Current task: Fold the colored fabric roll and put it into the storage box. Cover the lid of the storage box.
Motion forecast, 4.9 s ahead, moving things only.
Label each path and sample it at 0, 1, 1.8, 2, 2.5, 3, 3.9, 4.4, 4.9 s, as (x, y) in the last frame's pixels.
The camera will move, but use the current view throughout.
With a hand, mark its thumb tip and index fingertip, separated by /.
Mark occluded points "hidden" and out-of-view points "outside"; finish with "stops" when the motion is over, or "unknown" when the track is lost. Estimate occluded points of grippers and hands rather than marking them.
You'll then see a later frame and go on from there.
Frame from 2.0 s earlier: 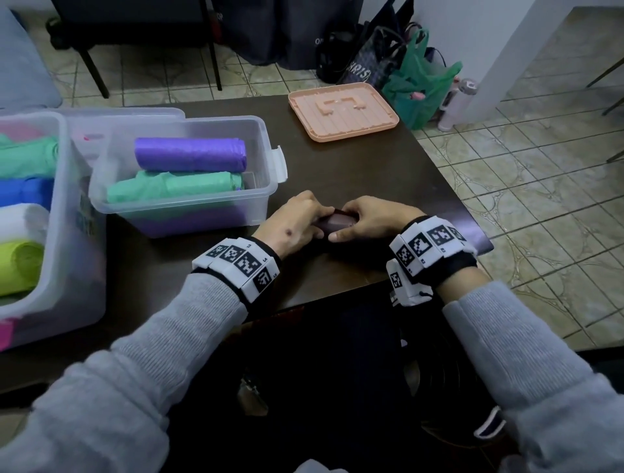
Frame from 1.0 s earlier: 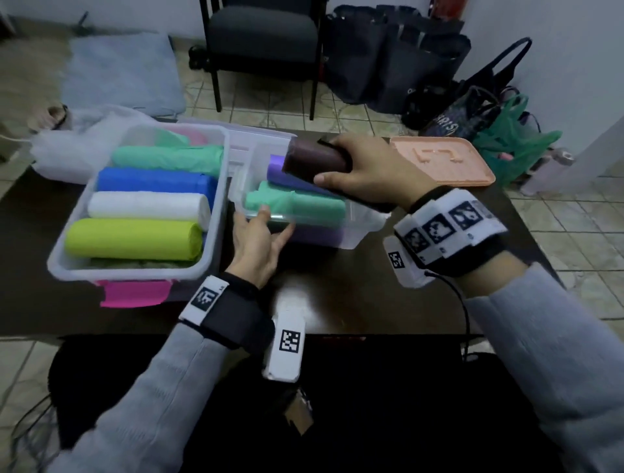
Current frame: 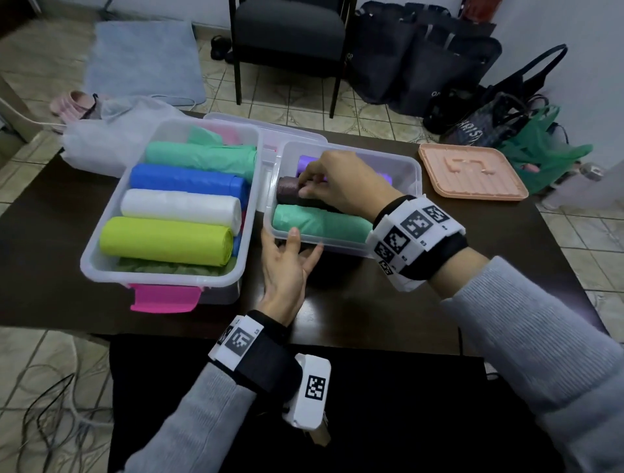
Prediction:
white plastic bag: (112, 135) (112, 135) (112, 135) (112, 135) (112, 135) (112, 135) (112, 135) (112, 135) (125, 133)
left hand: (292, 228)/(280, 210) (297, 215)/(284, 209) (293, 215)/(294, 210) (291, 217)/(289, 211) (288, 217)/(292, 209) (288, 220)/(290, 205) (231, 94)/(251, 88) (149, 111)/(152, 117) (192, 145)/(186, 139)
right hand: (299, 190)/(300, 182) (332, 218)/(317, 206) (318, 209)/(311, 215) (314, 215)/(315, 206) (311, 208)/(310, 212) (315, 223)/(301, 198) (255, 55)/(254, 69) (185, 71)/(188, 66) (168, 116)/(192, 122)

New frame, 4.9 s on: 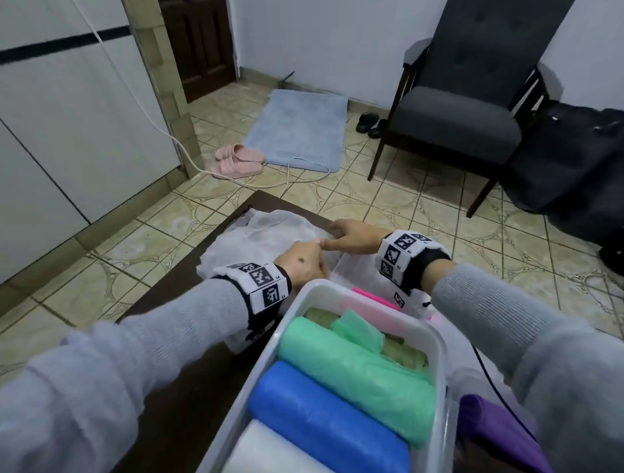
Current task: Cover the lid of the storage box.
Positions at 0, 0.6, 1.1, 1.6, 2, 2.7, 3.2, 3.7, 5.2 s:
white plastic bag: (265, 252) (346, 149) outside hidden hidden outside outside hidden hidden
clear lid with pink handle: (400, 297) (400, 297) (400, 297) (400, 297) (400, 297) (400, 297) (400, 297) (400, 297) (428, 299)
left hand: (329, 282)/(325, 275) (315, 284)/(321, 284) (316, 225)/(288, 247) unknown
right hand: (314, 240)/(335, 241) (385, 152)/(388, 151) outside unknown

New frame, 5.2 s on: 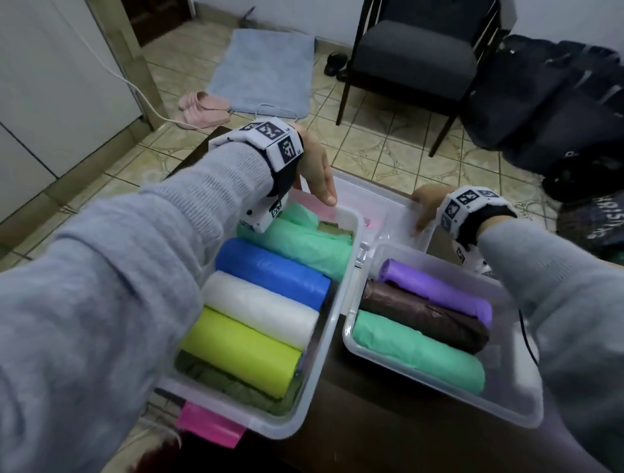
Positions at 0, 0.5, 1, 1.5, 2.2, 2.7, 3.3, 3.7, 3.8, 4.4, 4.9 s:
small clear storage box: (441, 332) (441, 332) (441, 332) (441, 332) (441, 332) (441, 332) (441, 332) (442, 360) (441, 361) (498, 331) (532, 335)
clear lid with pink handle: (369, 207) (355, 143) (271, 241) (268, 279) (277, 241) (269, 204) (251, 218) (255, 212) stops
large clear storage box with pink latches: (258, 307) (258, 307) (258, 307) (258, 307) (275, 273) (267, 236) (250, 250) (254, 242) stops
left hand: (331, 210)/(332, 207) (278, 169)/(279, 161) (165, 224)/(175, 225) (179, 300)/(172, 295) (195, 235)/(182, 267) (193, 158)/(180, 177) (154, 194)/(149, 201) (157, 189)/(150, 201) (159, 188)/(151, 201) (160, 191)/(146, 195) (161, 189)/(151, 197)
right hand: (410, 236)/(416, 213) (421, 169)/(439, 160) (356, 210)/(360, 200) (373, 216)/(341, 216) (350, 202)/(353, 200) (343, 223)/(360, 232) (324, 235)/(330, 261) (348, 340)/(372, 295) (343, 351)/(368, 304) (415, 298)/(436, 271) (444, 263)/(454, 264)

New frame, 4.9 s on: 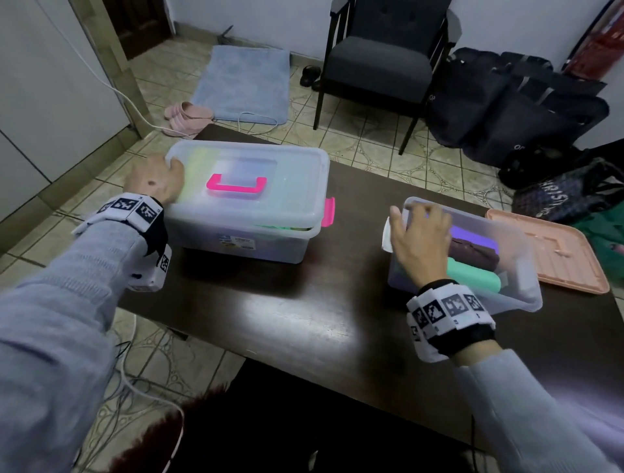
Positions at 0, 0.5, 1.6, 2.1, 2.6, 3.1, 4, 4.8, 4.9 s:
clear lid with pink handle: (244, 184) (273, 194) (280, 199) (281, 199) (283, 196) (276, 197) (279, 196) (264, 196) (264, 196)
large clear storage box with pink latches: (244, 207) (271, 216) (278, 220) (279, 220) (281, 218) (276, 220) (277, 217) (260, 213) (260, 213)
left hand: (171, 161)/(161, 171) (204, 161)/(202, 177) (259, 172)/(234, 149) (247, 164)/(236, 150) (224, 161)/(221, 141) (214, 163)/(179, 192) (211, 160)/(205, 168) (424, 211)/(416, 195) (422, 213)/(410, 197)
right hand: (393, 206)/(404, 211) (337, 207)/(342, 221) (333, 210)/(349, 227) (347, 210)/(356, 210) (307, 189)/(327, 164) (258, 198)/(292, 167) (257, 197)/(292, 168) (552, 177)/(535, 188) (575, 203)/(567, 209)

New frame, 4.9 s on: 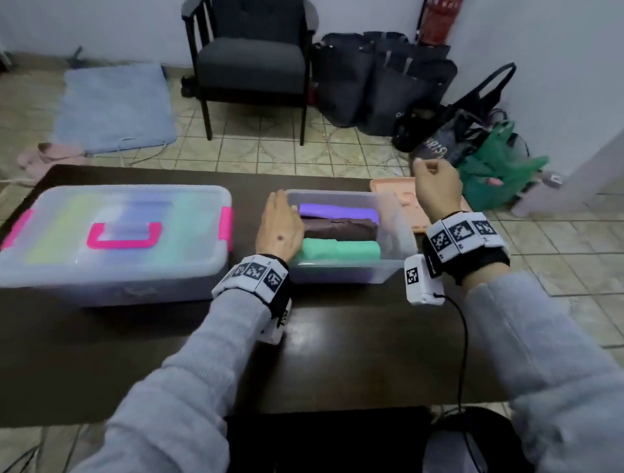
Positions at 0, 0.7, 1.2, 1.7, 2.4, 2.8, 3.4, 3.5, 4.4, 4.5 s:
small clear storage box: (343, 237) (348, 232) (348, 232) (347, 239) (340, 274) stops
peach lid with white handle: (414, 203) (422, 201) (428, 203) (395, 142) (345, 231) (342, 234) (342, 235) (342, 236) stops
left hand: (291, 205)/(280, 192) (291, 204)/(284, 186) (293, 202)/(284, 185) (289, 207)/(287, 192) (267, 197)/(289, 207) (282, 216)/(291, 208) (285, 213)/(275, 219) (287, 212)/(272, 209) (400, 235)/(402, 210) (400, 235)/(402, 210)
right hand: (413, 160)/(412, 166) (438, 239)/(441, 238) (449, 215)/(451, 213) (403, 187)/(410, 156) (326, 267)/(313, 252) (355, 220)/(357, 209) (401, 233)/(407, 219) (402, 233)/(411, 219) (435, 227)/(407, 241) (432, 227)/(408, 239)

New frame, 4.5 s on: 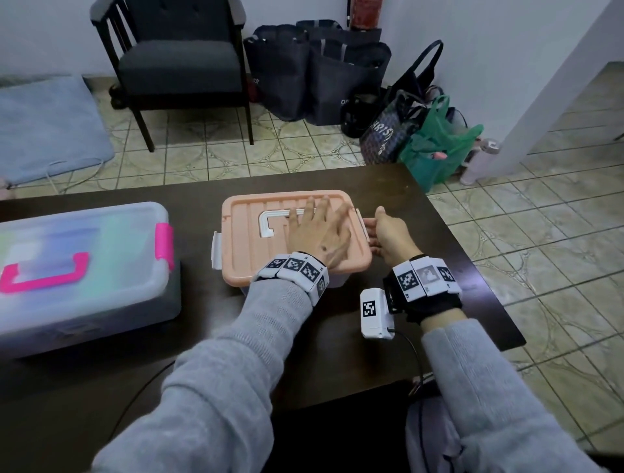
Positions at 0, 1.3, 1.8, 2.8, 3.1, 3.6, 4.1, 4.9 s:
small clear storage box: (293, 268) (293, 268) (293, 268) (293, 268) (293, 268) (293, 268) (291, 267) (266, 221)
clear lid with pink handle: (44, 271) (44, 271) (44, 271) (44, 271) (44, 271) (44, 271) (47, 266) (102, 201)
large clear storage box with pink latches: (54, 291) (54, 291) (54, 291) (54, 291) (54, 291) (54, 291) (60, 290) (113, 225)
peach lid with white handle: (295, 236) (290, 236) (294, 233) (293, 234) (294, 234) (295, 234) (293, 234) (267, 193)
left hand: (347, 223)/(347, 198) (341, 218)/(341, 195) (233, 238)/(197, 236) (231, 245)/(236, 233) (230, 233)/(234, 237) (228, 235)/(228, 239) (105, 249)/(46, 221) (158, 192)/(116, 174)
right hand: (379, 209)/(357, 225) (347, 226)/(361, 209) (274, 218)/(282, 195) (237, 234)/(232, 209) (245, 227)/(239, 206) (249, 216)/(252, 206) (242, 233)/(282, 204) (210, 198)/(252, 169)

